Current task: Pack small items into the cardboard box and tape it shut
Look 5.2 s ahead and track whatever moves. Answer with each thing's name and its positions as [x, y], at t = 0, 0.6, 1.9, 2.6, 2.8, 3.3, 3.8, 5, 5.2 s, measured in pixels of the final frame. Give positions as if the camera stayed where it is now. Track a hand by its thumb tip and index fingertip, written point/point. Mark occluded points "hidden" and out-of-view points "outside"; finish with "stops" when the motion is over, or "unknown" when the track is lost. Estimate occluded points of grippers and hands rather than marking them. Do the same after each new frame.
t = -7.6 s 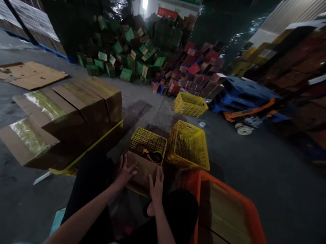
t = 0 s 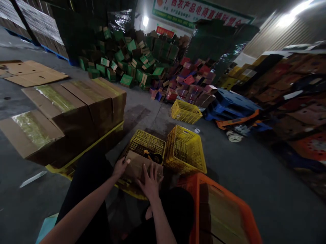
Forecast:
yellow tape dispenser: [154, 157] [154, 157] [154, 157] [154, 157] [154, 157] [154, 157] [154, 157] [152, 151] [151, 151]
left hand: [130, 159]/[130, 158] [136, 173]/[140, 164] [138, 178]/[139, 165] [129, 168]/[124, 155] [130, 167]/[125, 156] [129, 162]/[127, 156] [128, 162]/[127, 156] [131, 161]/[130, 157] [132, 163]/[129, 157]
right hand: [139, 178]/[145, 165] [140, 178]/[143, 166] [143, 186]/[147, 161] [143, 178]/[150, 161] [143, 177]/[150, 161] [143, 177]/[149, 161] [146, 173]/[152, 160] unknown

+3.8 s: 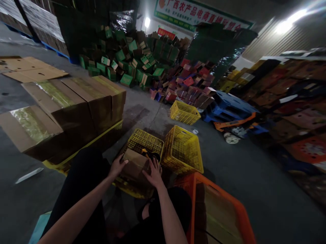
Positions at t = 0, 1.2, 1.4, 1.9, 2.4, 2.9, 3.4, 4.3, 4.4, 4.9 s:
yellow tape dispenser: [152, 155] [150, 150] [149, 149] [147, 163] [144, 162] [144, 162] [142, 161] stops
left hand: [126, 159]/[125, 154] [129, 159]/[128, 154] [129, 161]/[127, 155] [129, 161]/[129, 156] [129, 146]/[130, 149] [134, 154]/[135, 155] [133, 151]/[134, 153] [131, 152]/[132, 154] stops

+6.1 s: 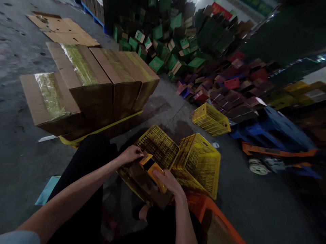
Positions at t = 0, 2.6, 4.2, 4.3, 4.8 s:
yellow tape dispenser: [154, 172] hidden hidden [156, 177] [156, 179]
left hand: [143, 155]/[142, 156] [133, 155]/[135, 152] [138, 170]/[144, 159] [137, 169]/[144, 159] [140, 176]/[146, 162]

